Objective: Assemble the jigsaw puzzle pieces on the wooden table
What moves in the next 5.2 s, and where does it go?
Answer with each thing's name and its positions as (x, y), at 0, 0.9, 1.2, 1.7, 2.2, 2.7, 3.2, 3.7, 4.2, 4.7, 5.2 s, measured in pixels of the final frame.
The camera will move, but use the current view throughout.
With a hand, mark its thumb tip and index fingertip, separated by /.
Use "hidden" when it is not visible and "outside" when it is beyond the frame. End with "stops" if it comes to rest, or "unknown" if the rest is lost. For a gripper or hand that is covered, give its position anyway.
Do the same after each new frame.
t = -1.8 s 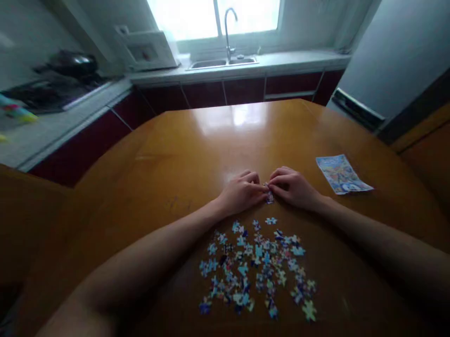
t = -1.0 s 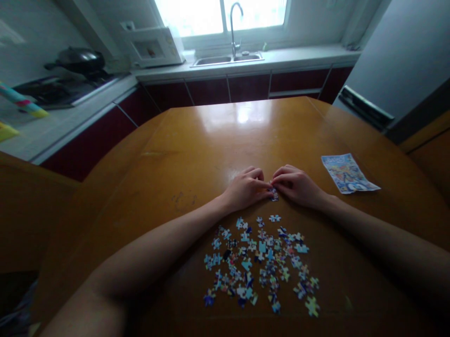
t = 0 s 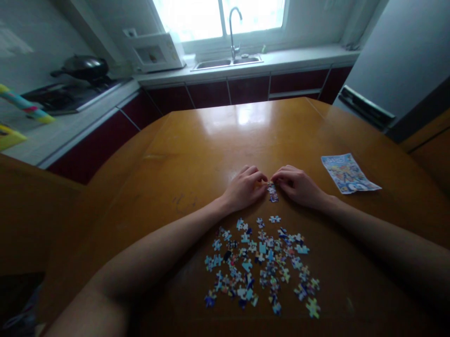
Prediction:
right hand: (278, 182)/(272, 185) (279, 181)/(274, 183) (279, 181)/(273, 184) (280, 181)/(274, 184) (279, 181)/(273, 184) (281, 179)/(275, 181) (281, 178)/(275, 181) (281, 179)/(275, 181) (280, 178)/(276, 181) (286, 173)/(279, 175) (311, 234)/(303, 238)

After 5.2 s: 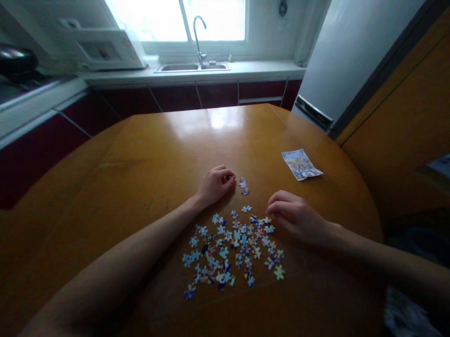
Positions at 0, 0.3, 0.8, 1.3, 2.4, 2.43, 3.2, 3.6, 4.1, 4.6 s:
right hand: (274, 215)/(268, 220) (287, 217)/(276, 218) (250, 207)/(243, 214) (243, 218)/(242, 225) (232, 270)/(216, 245) (231, 273)/(216, 247) (230, 272)/(217, 249) (231, 282)/(211, 254) (227, 275)/(211, 261) (199, 281)/(203, 275)

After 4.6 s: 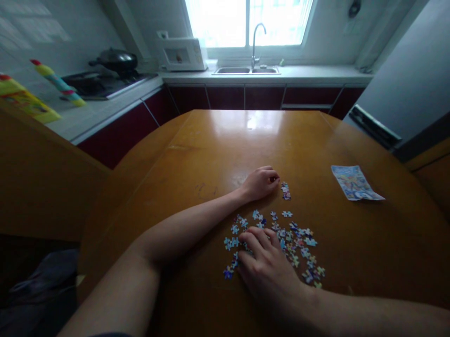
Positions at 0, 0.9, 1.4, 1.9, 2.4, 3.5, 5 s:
small pastel puzzle piece: (240, 262) (291, 172) (284, 176) (282, 177) stops
right hand: (236, 263)/(240, 260) (289, 173)/(288, 171) (285, 176)/(282, 177) (282, 177)/(280, 176) (285, 173)/(280, 170) (294, 171)/(287, 177) (298, 171)/(291, 177)

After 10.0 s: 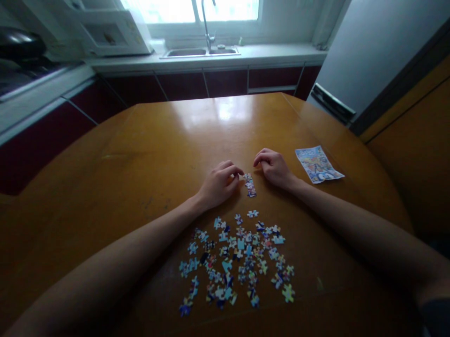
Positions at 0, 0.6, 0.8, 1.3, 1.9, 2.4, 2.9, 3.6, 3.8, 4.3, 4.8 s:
small multicolored puzzle piece: hidden hidden (280, 257) (280, 257) (280, 259) (280, 220) (257, 184) (260, 199) (258, 210) (259, 229) hidden
left hand: (238, 176)/(243, 177) (237, 176)/(242, 176) (237, 175)/(243, 176) (237, 176)/(243, 177) (237, 176)/(243, 178) (236, 175)/(242, 176) (241, 178)/(242, 178) (252, 193)/(251, 182) (249, 185)/(250, 177) (239, 174)/(243, 174) (234, 188)/(240, 186)
right hand: (263, 163)/(255, 169) (261, 162)/(254, 167) (261, 162)/(255, 168) (275, 195)/(268, 194) (281, 257)/(290, 263) (283, 223)/(280, 226) (260, 186)/(256, 183) (264, 199)/(260, 202) (263, 215)/(258, 219) (270, 235)/(260, 239) (273, 233)/(275, 242)

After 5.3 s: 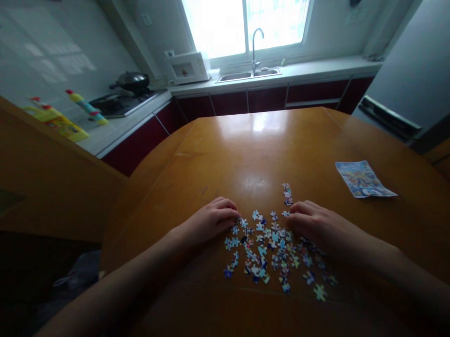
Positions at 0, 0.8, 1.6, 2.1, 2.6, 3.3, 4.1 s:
light blue puzzle piece: (286, 214) hidden (308, 226) stops
left hand: (235, 222)/(242, 221) (236, 249)/(238, 251) (231, 259)/(233, 262) (235, 251)/(234, 249) (235, 246)/(236, 244) (232, 257)/(230, 256) (233, 223)/(240, 221)
right hand: (297, 228)/(289, 232) (303, 227)/(305, 235) (306, 212)/(306, 218) (307, 213)/(308, 220) (307, 214)/(306, 219) (310, 216)/(312, 224) (305, 228)/(308, 236)

